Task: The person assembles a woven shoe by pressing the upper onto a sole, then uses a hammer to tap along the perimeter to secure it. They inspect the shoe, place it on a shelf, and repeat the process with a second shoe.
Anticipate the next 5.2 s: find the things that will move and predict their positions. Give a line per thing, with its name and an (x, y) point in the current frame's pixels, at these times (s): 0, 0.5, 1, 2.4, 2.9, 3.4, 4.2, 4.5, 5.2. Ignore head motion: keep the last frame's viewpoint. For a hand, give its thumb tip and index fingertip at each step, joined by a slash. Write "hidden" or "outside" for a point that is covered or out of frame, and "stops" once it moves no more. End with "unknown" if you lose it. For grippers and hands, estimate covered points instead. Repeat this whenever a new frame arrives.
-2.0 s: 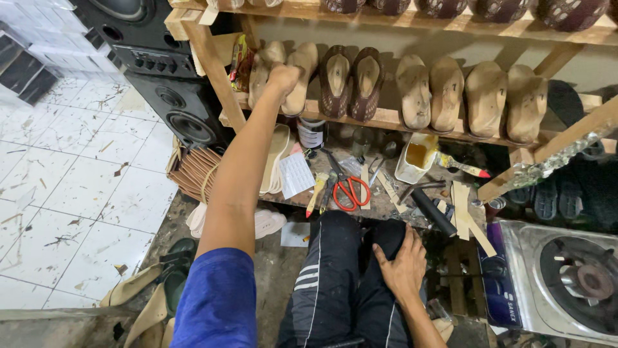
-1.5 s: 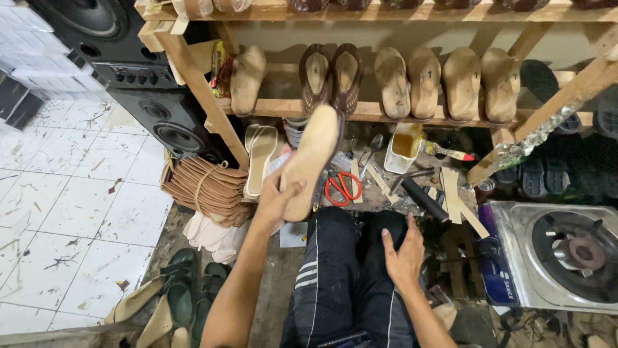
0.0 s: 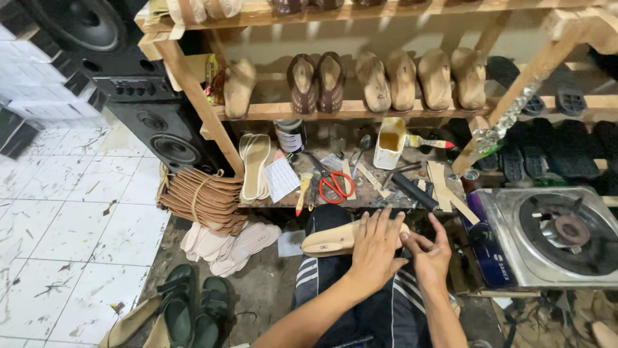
stack of brown woven uppers: hidden hidden hidden outside outside outside outside outside (508, 334)
left hand: (402, 254)/(398, 213) (322, 237)/(308, 226) (319, 248)/(308, 236) (315, 287)/(293, 260) (316, 287)/(294, 260) (318, 287)/(298, 259) (319, 286)/(299, 258) (385, 321)/(386, 295) (448, 343)/(453, 322)
right hand: (404, 236)/(429, 216) (401, 237)/(420, 219) (402, 241)/(425, 223) outside outside outside outside outside outside

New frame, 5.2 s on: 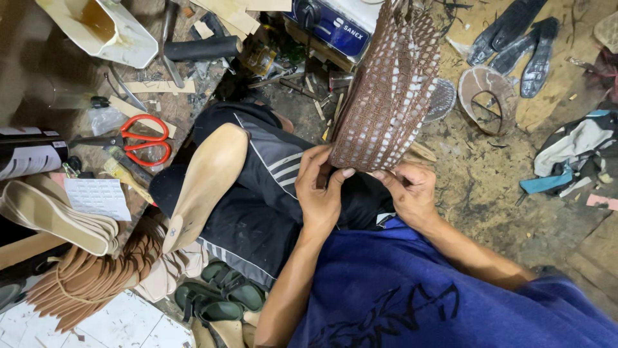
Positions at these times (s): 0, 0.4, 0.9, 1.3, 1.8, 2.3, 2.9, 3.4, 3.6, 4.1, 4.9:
stack of brown woven uppers: (386, 95) (352, 140) (395, 108) (412, 80) (355, 97) (333, 109) (336, 98) (335, 134) (342, 140) (371, 121) (466, 156)
left hand: (350, 168)/(338, 147) (329, 141)/(327, 129) (278, 127)/(285, 117) (280, 126)/(287, 113) (307, 146)/(305, 124) (315, 172)/(305, 159) (315, 176)/(308, 170) (306, 164)/(304, 149) (300, 154)/(304, 145) (287, 132)/(298, 121) (317, 178)/(318, 161)
right hand: (377, 171)/(381, 175) (374, 130)/(366, 124) (428, 38)/(408, 44) (438, 29)/(435, 34) (396, 82)/(398, 90) (356, 161)/(351, 139) (361, 166)/(353, 149) (349, 172)/(348, 147) (370, 136)/(366, 125) (397, 78)/(398, 82) (430, 178)/(443, 169)

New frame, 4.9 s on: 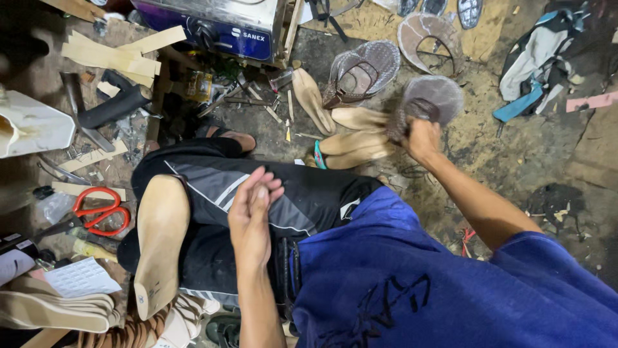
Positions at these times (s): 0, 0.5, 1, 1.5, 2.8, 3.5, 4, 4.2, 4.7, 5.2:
stack of brown woven uppers: (427, 106) (431, 137) stops
stack of brown woven uppers: (363, 72) (370, 61) (361, 65) (341, 51) outside (337, 60) stops
single brown woven shoe upper: hidden hidden hidden hidden (322, 69) (278, 182) (289, 165) (282, 156) (231, 175) (150, 211)
left hand: (264, 190)/(263, 171) (262, 223)/(260, 207) (261, 228)/(261, 213) (278, 188)/(276, 170) (305, 136)/(291, 116) (239, 257)/(231, 242) (264, 272)/(253, 257) (289, 272)/(269, 253) (216, 276)/(182, 273) (165, 331)/(133, 343)
right hand: (396, 142)/(406, 129) (349, 105)/(358, 80) (326, 94)/(339, 80) (330, 109)/(333, 102) (513, 19)/(514, 14) (333, 135)/(300, 136) (308, 100)/(304, 106) (301, 85)/(290, 91) (269, 88)/(271, 91) (197, 104)/(208, 104)

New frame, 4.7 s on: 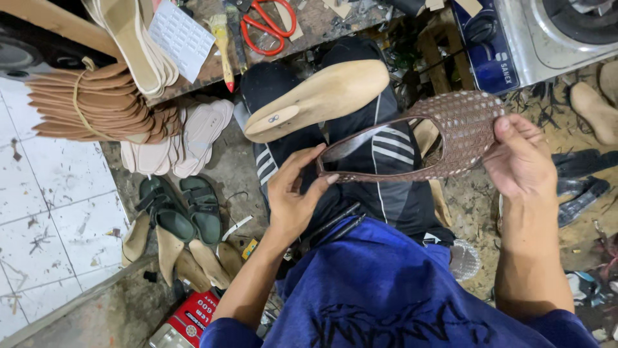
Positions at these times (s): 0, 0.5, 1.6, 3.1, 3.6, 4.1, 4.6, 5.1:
wooden shoe last with insole: (319, 99) (319, 99) (335, 95) (371, 120) (361, 118) (362, 118) (349, 125) (336, 132)
single brown woven shoe upper: (425, 138) (370, 92) (339, 86) (365, 112) (364, 111) (366, 109) (357, 118) (342, 141)
left hand: (330, 178)/(317, 148) (278, 169)/(270, 152) (278, 136)/(266, 113) (324, 161)/(311, 132) (303, 163)/(292, 139) (301, 162)/(291, 140) (297, 162)/(281, 130) (412, 143)/(423, 105)
right hand: (503, 125)/(502, 128) (466, 76)/(470, 85) (410, 59)/(411, 67) (438, 84)/(440, 92) (444, 86)/(448, 93) (443, 89)/(447, 93) (432, 94)/(435, 98) (447, 118)/(430, 116)

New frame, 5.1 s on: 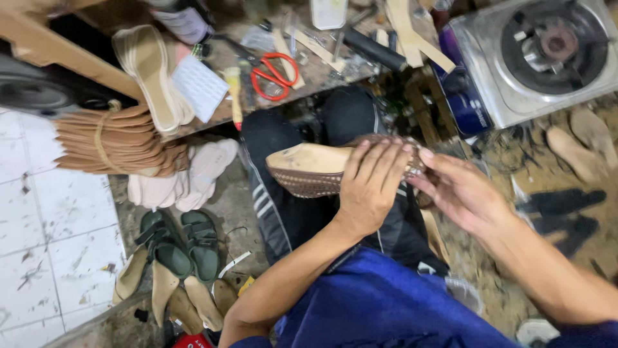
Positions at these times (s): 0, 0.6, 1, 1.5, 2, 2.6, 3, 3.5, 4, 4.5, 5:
wooden shoe last with insole: (333, 166) (254, 115) (245, 109) (283, 139) (295, 150) (266, 136) (260, 142) (327, 183) (327, 183) (325, 186) (332, 173)
single brown woven shoe upper: (338, 174) (255, 111) (246, 106) (285, 136) (297, 147) (263, 129) (257, 135) (327, 183) (327, 182) (327, 186) (340, 174)
black metal lasting pincers: (326, 253) (326, 252) (326, 222) (350, 155) (339, 158) (285, 150) (283, 168) (352, 148) (328, 144) (346, 229) (345, 251)
left hand: (400, 175)/(406, 143) (230, 86)/(209, 54) (224, 84)/(199, 53) (293, 141)/(277, 109) (299, 159)/(291, 125) (266, 142)/(241, 96) (246, 125)/(237, 87) (322, 142)/(309, 111) (324, 159)/(314, 126) (322, 162)/(312, 135) (288, 163)/(271, 116)
right hand: (430, 155)/(415, 153) (326, 251)/(321, 235) (322, 227)/(328, 219) (361, 195)/(340, 179) (356, 199)/(369, 183) (296, 179)/(306, 164) (305, 193)/(304, 172) (359, 168)/(360, 161) (344, 160)/(354, 153) (359, 231)/(359, 225) (391, 178)/(367, 171)

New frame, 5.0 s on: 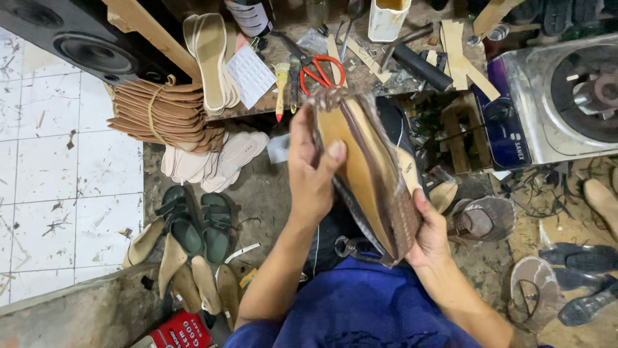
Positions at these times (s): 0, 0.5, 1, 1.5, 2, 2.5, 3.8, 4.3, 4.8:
wooden shoe last with insole: (367, 174) (333, 151) (331, 148) (328, 153) (344, 196) (365, 245) (365, 250) (363, 227) (371, 294)
single brown woven shoe upper: (375, 176) (333, 154) (331, 153) (324, 156) (340, 187) (362, 232) (362, 238) (360, 215) (371, 306)
left hand: (334, 150)/(324, 107) (306, 134)/(322, 126) (305, 131)/(319, 123) (306, 140)/(317, 132) (332, 196)/(328, 178) (336, 229)/(335, 211) (327, 216)/(324, 222) (328, 195)/(324, 200) (331, 280)/(324, 282)
right hand: (421, 192)/(398, 182) (412, 187)/(412, 155) (371, 196)/(376, 172) (344, 212)/(356, 166) (392, 198)/(386, 176) (398, 212)/(401, 214) (397, 214)/(402, 215) (395, 189)/(401, 192) (425, 297)/(432, 299)

